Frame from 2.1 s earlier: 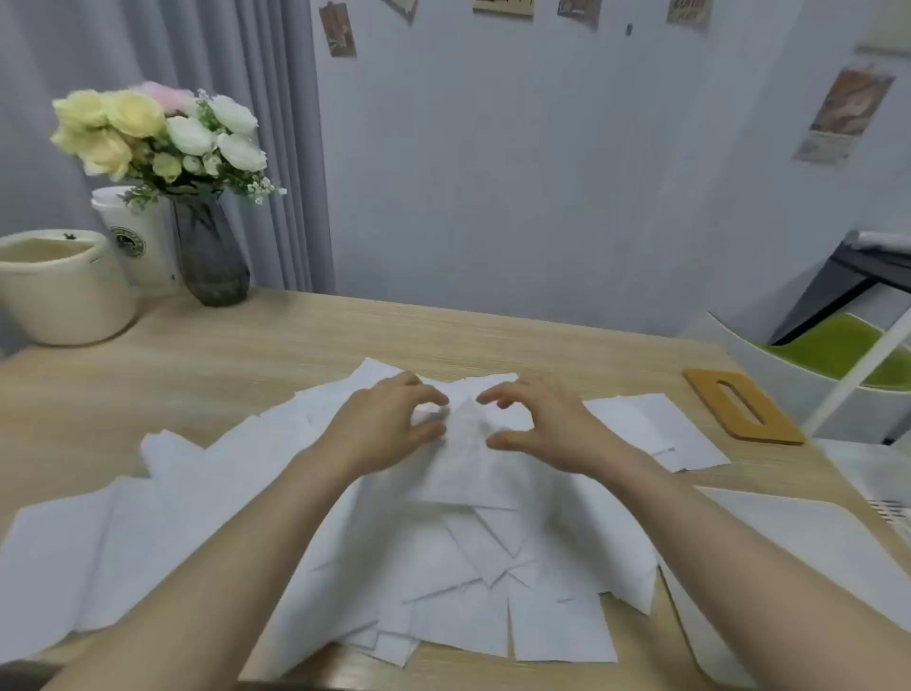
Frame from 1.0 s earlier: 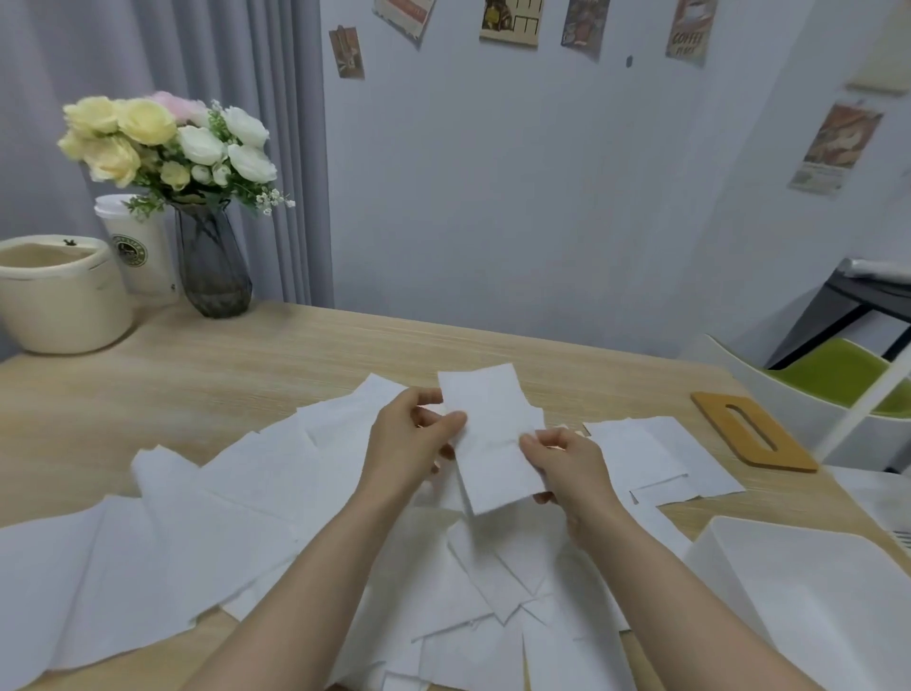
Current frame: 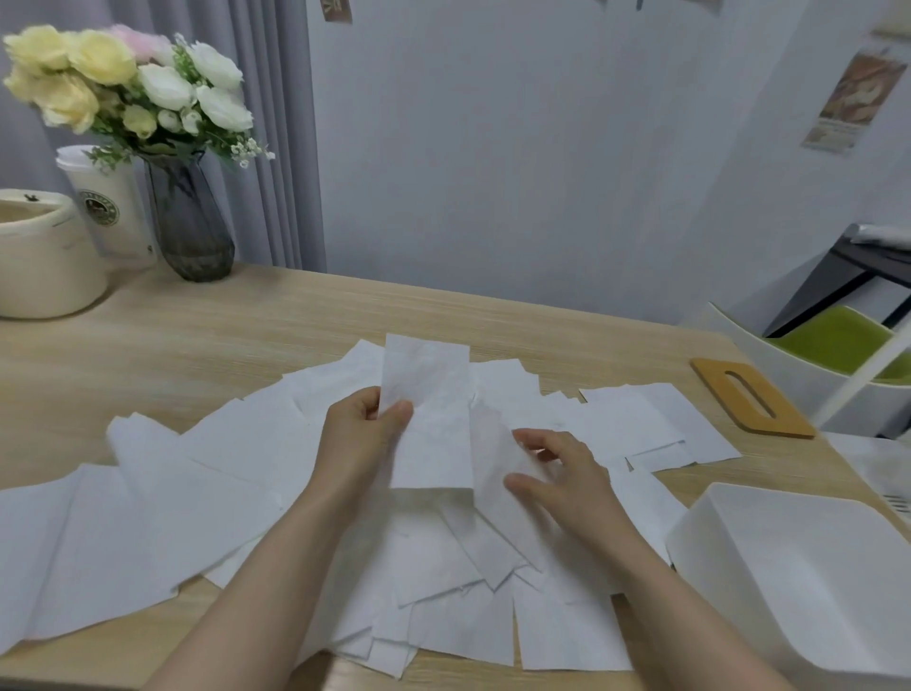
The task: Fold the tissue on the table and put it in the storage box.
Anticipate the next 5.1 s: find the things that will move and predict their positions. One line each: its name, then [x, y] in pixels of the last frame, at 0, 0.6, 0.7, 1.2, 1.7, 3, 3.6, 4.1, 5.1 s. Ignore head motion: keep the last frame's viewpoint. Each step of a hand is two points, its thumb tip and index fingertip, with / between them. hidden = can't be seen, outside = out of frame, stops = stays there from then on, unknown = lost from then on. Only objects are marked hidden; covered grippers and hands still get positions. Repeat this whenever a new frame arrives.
white folded tissue: [428, 413] [443, 410] [443, 408] [447, 424] [431, 424] [406, 432] [403, 432] [420, 428] [440, 439]
white folded tissue: [505, 477] [522, 472] [528, 453] [536, 421] [492, 418] hidden hidden hidden hidden
white folded tissue: hidden hidden hidden hidden hidden [485, 448] [491, 452] [513, 431] [571, 420]
left hand: [407, 406]/[413, 410] [420, 402]/[430, 405] [421, 401]/[431, 402] [421, 404]/[432, 420] [429, 411]/[451, 414] [379, 408]/[392, 422] [376, 409]/[396, 413] [396, 408]/[416, 412] [415, 420]/[432, 415]
right hand: [503, 477]/[511, 435] [541, 453]/[537, 462] [550, 441]/[551, 451] [566, 411]/[567, 422] [527, 415]/[521, 421] [497, 459]/[510, 398] [493, 414]/[497, 420] [527, 441]/[542, 404] [587, 414]/[580, 418]

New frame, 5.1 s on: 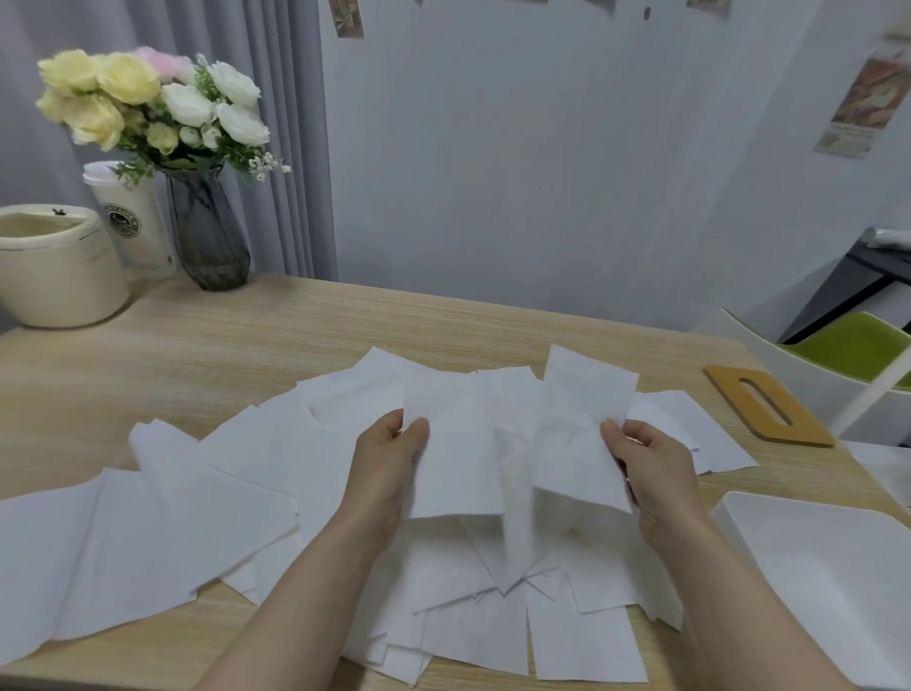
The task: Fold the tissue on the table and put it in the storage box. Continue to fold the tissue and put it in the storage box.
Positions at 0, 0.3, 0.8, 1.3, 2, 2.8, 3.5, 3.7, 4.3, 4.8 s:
white folded tissue: [453, 446] [450, 453] [482, 459] [480, 456] [508, 428] [842, 524] [881, 602] [869, 605] [867, 638] hidden
white folded tissue: [584, 427] [517, 441] [485, 456] [483, 456] [507, 428] [828, 523] [861, 600] [850, 603] [828, 627] [828, 627]
left hand: [428, 427]/[444, 422] [434, 415]/[457, 435] [436, 411]/[468, 420] [450, 422]/[468, 413] [473, 411]/[456, 351] [816, 535]/[802, 479] [905, 621]/[836, 557] [882, 617]/[824, 553] [868, 592]/[814, 533] [654, 490]/[644, 447]
right hand: [600, 422]/[592, 426] [534, 427]/[533, 439] [507, 432]/[510, 442] [507, 435]/[521, 415] [548, 447]/[548, 406] [898, 534]/[886, 496] outside outside [903, 583]/[887, 532] [733, 507]/[730, 439]

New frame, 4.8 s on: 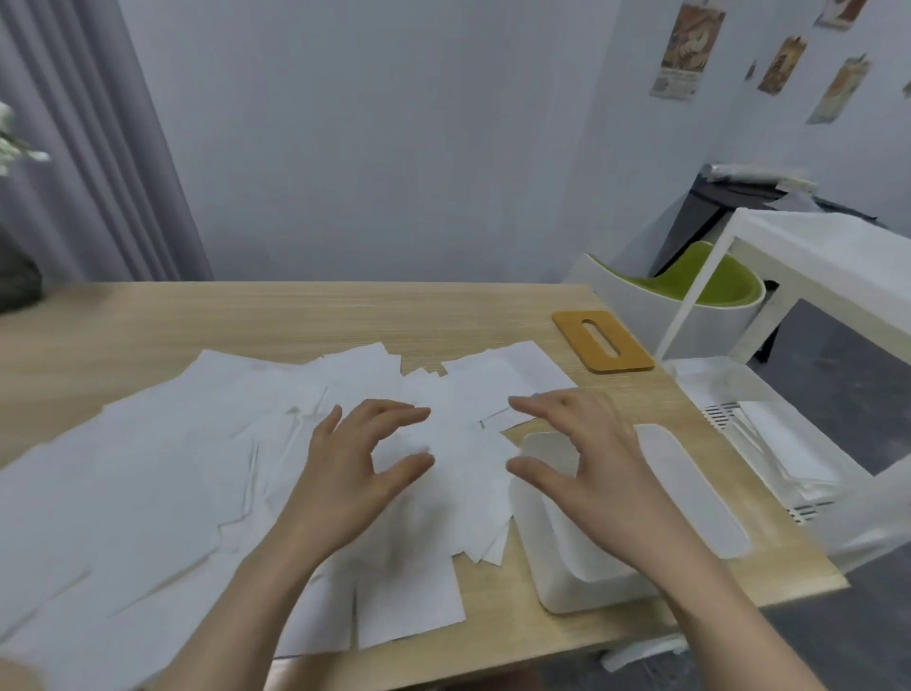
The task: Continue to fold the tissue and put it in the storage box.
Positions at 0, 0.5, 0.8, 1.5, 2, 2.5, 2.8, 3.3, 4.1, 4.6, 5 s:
white folded tissue: [350, 488] [350, 488] [350, 488] [335, 462] [311, 484] [257, 504] [245, 513] [252, 512] [262, 517] [265, 519] [249, 533]
white folded tissue: hidden hidden hidden hidden hidden [343, 463] [343, 463] [347, 458] [373, 451] [375, 436] [321, 513]
left hand: [433, 454]/[437, 412] [321, 487]/[314, 420] [331, 477]/[320, 430] [297, 445]/[289, 456] [278, 463]/[290, 456] [225, 491]/[240, 477] [211, 501]/[226, 486] [220, 501]/[237, 488] [230, 506]/[245, 492] stops
right hand: [506, 453]/[501, 392] [388, 485]/[412, 413] [376, 471]/[409, 411] [374, 445]/[373, 440] [333, 478]/[323, 467] [397, 485]/[410, 439] [347, 467]/[369, 427] [368, 473]/[383, 445] [382, 434]/[382, 450] [389, 423]/[397, 406] [367, 460]/[389, 436]

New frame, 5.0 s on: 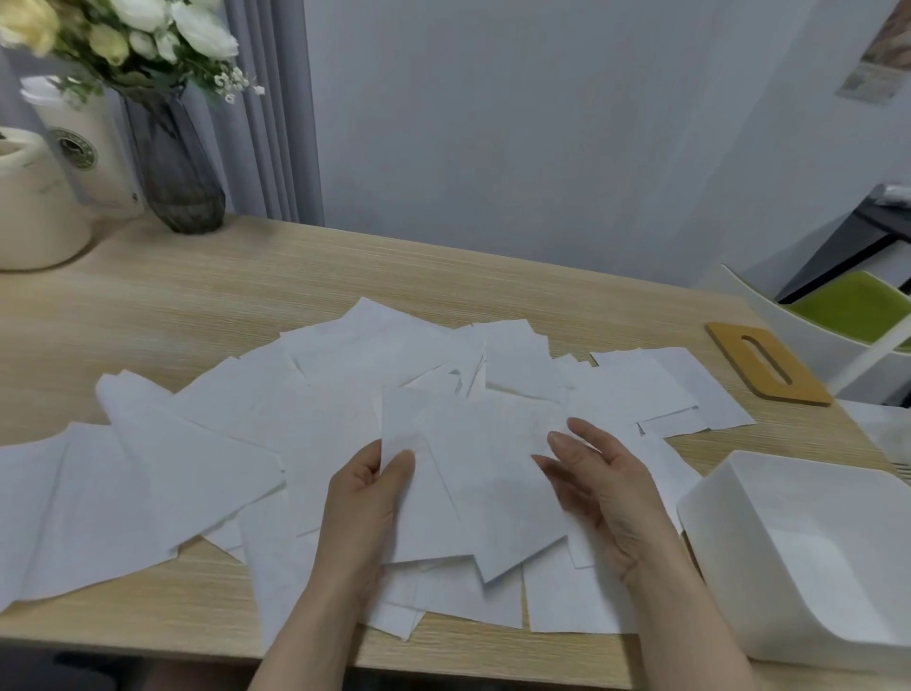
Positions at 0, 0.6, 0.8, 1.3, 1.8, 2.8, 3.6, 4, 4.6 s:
white folded tissue: [421, 484] [426, 481] [434, 472] [417, 469] [425, 462] stops
white folded tissue: [494, 482] [497, 470] [530, 438] [438, 453] [427, 457] stops
white folded tissue: hidden hidden hidden [515, 424] [515, 424] hidden [542, 450] [536, 453] [553, 424]
left hand: [409, 457]/[430, 445] [407, 458]/[427, 445] [397, 447]/[423, 442] [383, 435]/[398, 427] [371, 432]/[375, 416] [385, 446]/[403, 426] [390, 448]/[411, 432] stops
right hand: [551, 439]/[562, 418] [535, 469]/[542, 480] [569, 444]/[564, 446] [481, 460]/[474, 470] [467, 466]/[462, 473] [484, 415]/[489, 390] [554, 504]/[533, 519] [539, 464]/[574, 432] [590, 425]/[581, 429]

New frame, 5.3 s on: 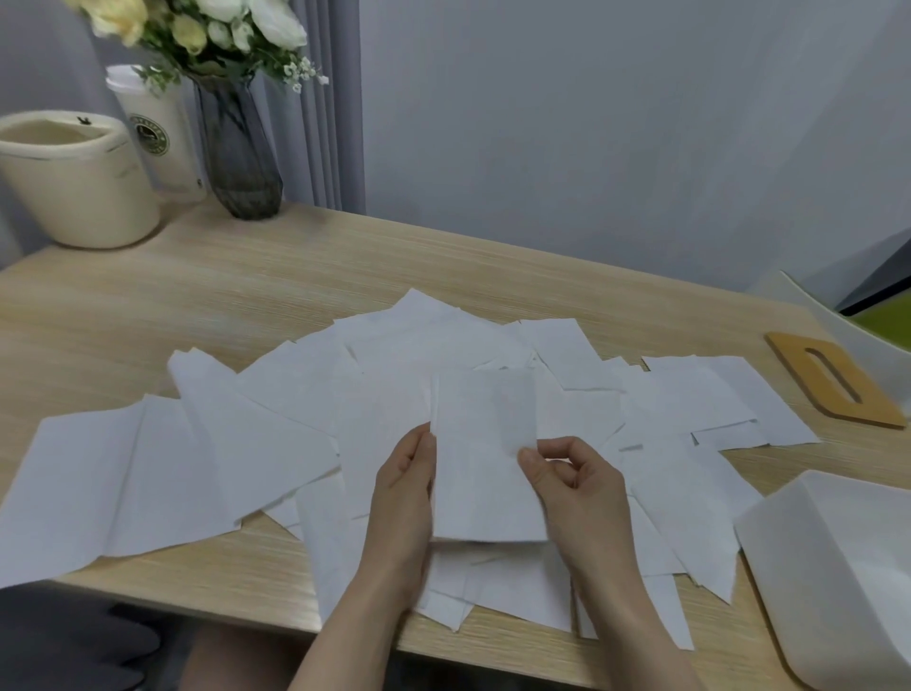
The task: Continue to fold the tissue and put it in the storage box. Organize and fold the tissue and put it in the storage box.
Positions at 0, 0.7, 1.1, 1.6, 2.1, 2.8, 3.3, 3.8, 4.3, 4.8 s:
white folded tissue: [484, 456] [490, 455] [490, 414] [535, 423] [639, 410] outside outside outside stops
white folded tissue: [487, 456] [490, 455] [490, 413] [536, 423] [640, 410] outside outside outside stops
left hand: [435, 429]/[464, 421] [447, 436]/[465, 419] [446, 421]/[459, 398] [474, 409]/[459, 348] [586, 420]/[587, 379] outside outside/[900, 581] [903, 561]/[859, 587] [732, 488]/[729, 452] [533, 483]/[529, 445]
right hand: [520, 449]/[522, 460] [523, 448]/[527, 450] [531, 463]/[566, 406] [602, 455]/[579, 428] [717, 439]/[717, 406] outside outside outside outside [646, 503]/[652, 460]

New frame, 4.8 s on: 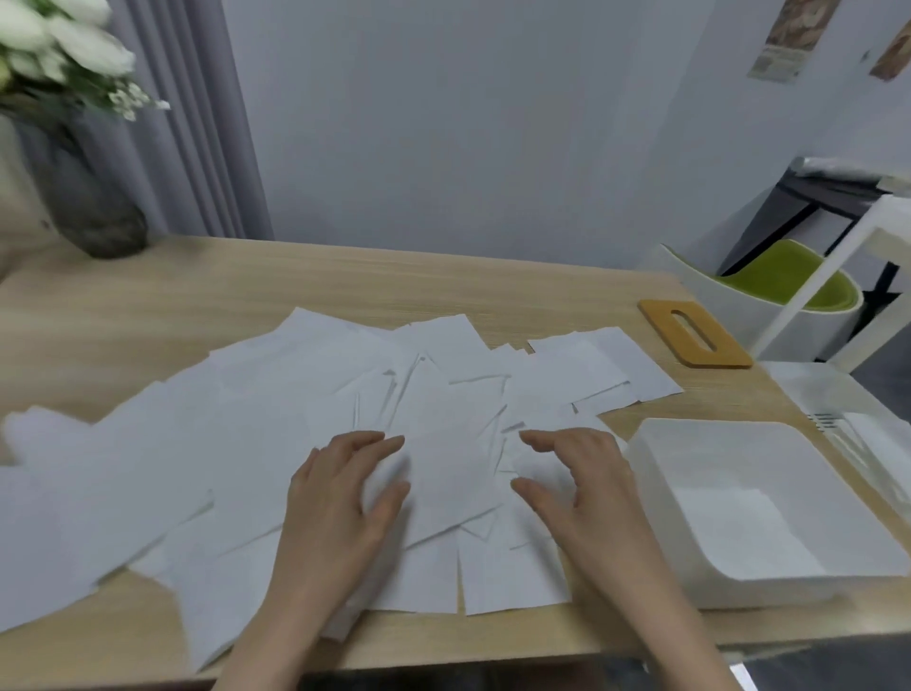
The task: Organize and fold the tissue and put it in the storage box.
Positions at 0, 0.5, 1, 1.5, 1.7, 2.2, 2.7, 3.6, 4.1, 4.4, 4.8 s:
white folded tissue: [438, 484] [438, 484] [459, 480] [423, 478] [385, 477] [210, 487] [146, 501] [221, 483] [230, 480] [217, 480] [221, 485]
white folded tissue: hidden hidden hidden hidden hidden [303, 447] [266, 450] [240, 468] [235, 475] [219, 477] [223, 481]
left hand: [405, 479]/[407, 443] [405, 484]/[401, 439] [424, 441]/[420, 408] [384, 448]/[396, 447] [341, 452]/[351, 447] [182, 478]/[179, 461] [111, 491]/[114, 477] [183, 467]/[203, 451] [154, 457]/[202, 441] [177, 473]/[187, 447] [176, 477]/[185, 452]
right hand: [513, 476]/[512, 436] [456, 485]/[481, 431] [510, 440]/[503, 459] [468, 436]/[466, 429] [410, 456]/[409, 457] [314, 443]/[316, 418] [283, 455]/[289, 430] [278, 446]/[278, 457] [275, 451]/[279, 462] [294, 423]/[284, 419] [287, 358]/[273, 330]

